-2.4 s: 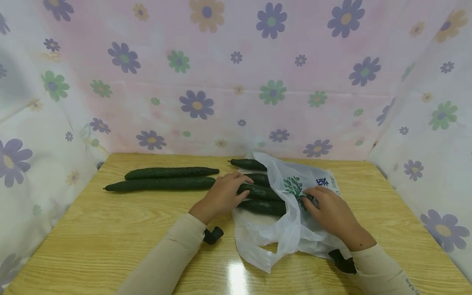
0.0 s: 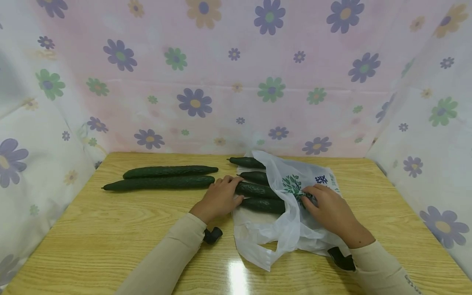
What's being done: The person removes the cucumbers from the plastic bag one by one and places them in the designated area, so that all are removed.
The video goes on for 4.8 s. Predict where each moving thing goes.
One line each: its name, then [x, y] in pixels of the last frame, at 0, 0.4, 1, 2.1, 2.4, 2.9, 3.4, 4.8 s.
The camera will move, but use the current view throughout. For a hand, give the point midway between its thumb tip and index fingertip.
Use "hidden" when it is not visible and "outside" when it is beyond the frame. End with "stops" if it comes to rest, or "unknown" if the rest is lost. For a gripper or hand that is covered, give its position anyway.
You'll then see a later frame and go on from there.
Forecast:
long green cucumber: [260, 191] [258, 190] [257, 188] [258, 190] [259, 189] [257, 187] [253, 182] [206, 177]
left hand: [249, 188] [246, 187] [247, 184] [258, 189] [258, 190] [255, 186] [250, 181] [188, 177]

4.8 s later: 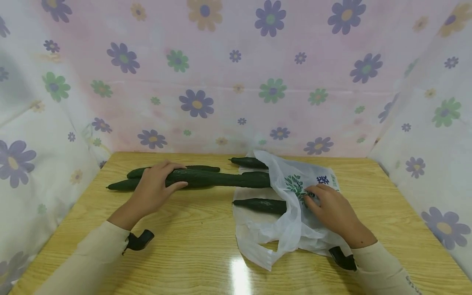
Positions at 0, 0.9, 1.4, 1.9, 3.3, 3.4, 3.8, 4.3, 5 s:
long green cucumber: [208, 178] [185, 184] [174, 189] [170, 193] stops
left hand: [190, 177] [154, 185] [141, 190] [137, 193] [139, 194] [138, 196] [144, 194] [180, 186] [244, 192]

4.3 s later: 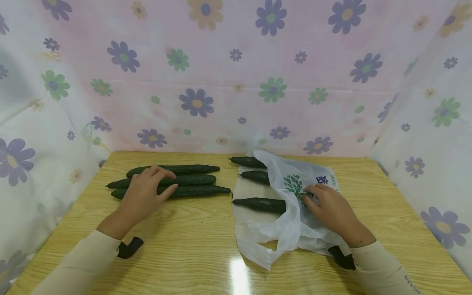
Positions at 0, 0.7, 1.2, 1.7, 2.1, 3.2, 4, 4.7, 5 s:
left hand: [180, 185] [244, 191] [267, 197] [274, 203] [274, 205] [273, 209] [272, 208] [273, 205] [271, 202]

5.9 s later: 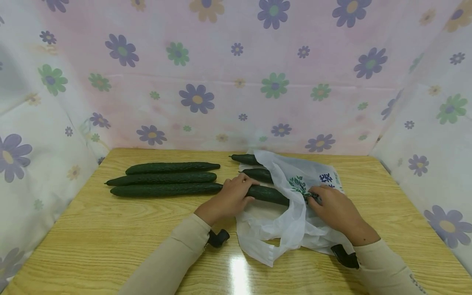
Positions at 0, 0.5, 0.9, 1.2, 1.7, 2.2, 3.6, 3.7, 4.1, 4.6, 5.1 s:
long green cucumber: [266, 194] [264, 191] [261, 189] [260, 188] [255, 186] [239, 182] [189, 190] [187, 192] [176, 195] [170, 198] [169, 199]
left hand: [263, 192] [258, 189] [255, 187] [253, 185] [246, 184] [224, 180] [172, 193] [169, 194] [158, 198] [154, 201] [153, 203]

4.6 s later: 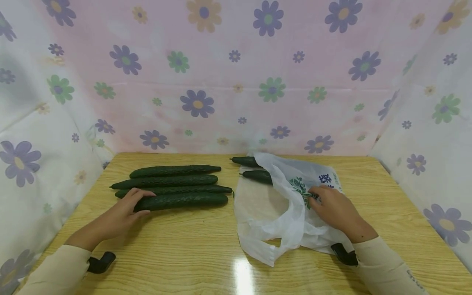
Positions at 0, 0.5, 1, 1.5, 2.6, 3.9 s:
long green cucumber: [260, 176] [260, 176] [260, 176] [260, 176] [260, 176] [274, 179]
white plastic bag: [294, 207] [295, 207] [295, 206] [297, 205] [298, 206] [304, 206]
left hand: [157, 204] [157, 205] [153, 206] [151, 207] [228, 185] [257, 176]
right hand: [313, 197] [317, 198] [320, 195] [324, 193] [327, 196] [336, 196]

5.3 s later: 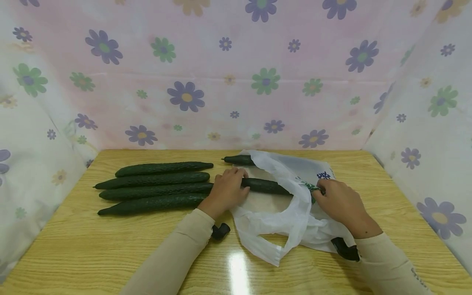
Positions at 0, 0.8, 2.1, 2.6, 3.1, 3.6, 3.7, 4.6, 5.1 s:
long green cucumber: [266, 186] [269, 192] [268, 196] [265, 189] [261, 182] [255, 173] [252, 173] [228, 168] [207, 171]
left hand: [254, 183] [263, 191] [267, 197] [262, 189] [255, 181] [246, 174] [244, 174] [216, 169] [193, 175]

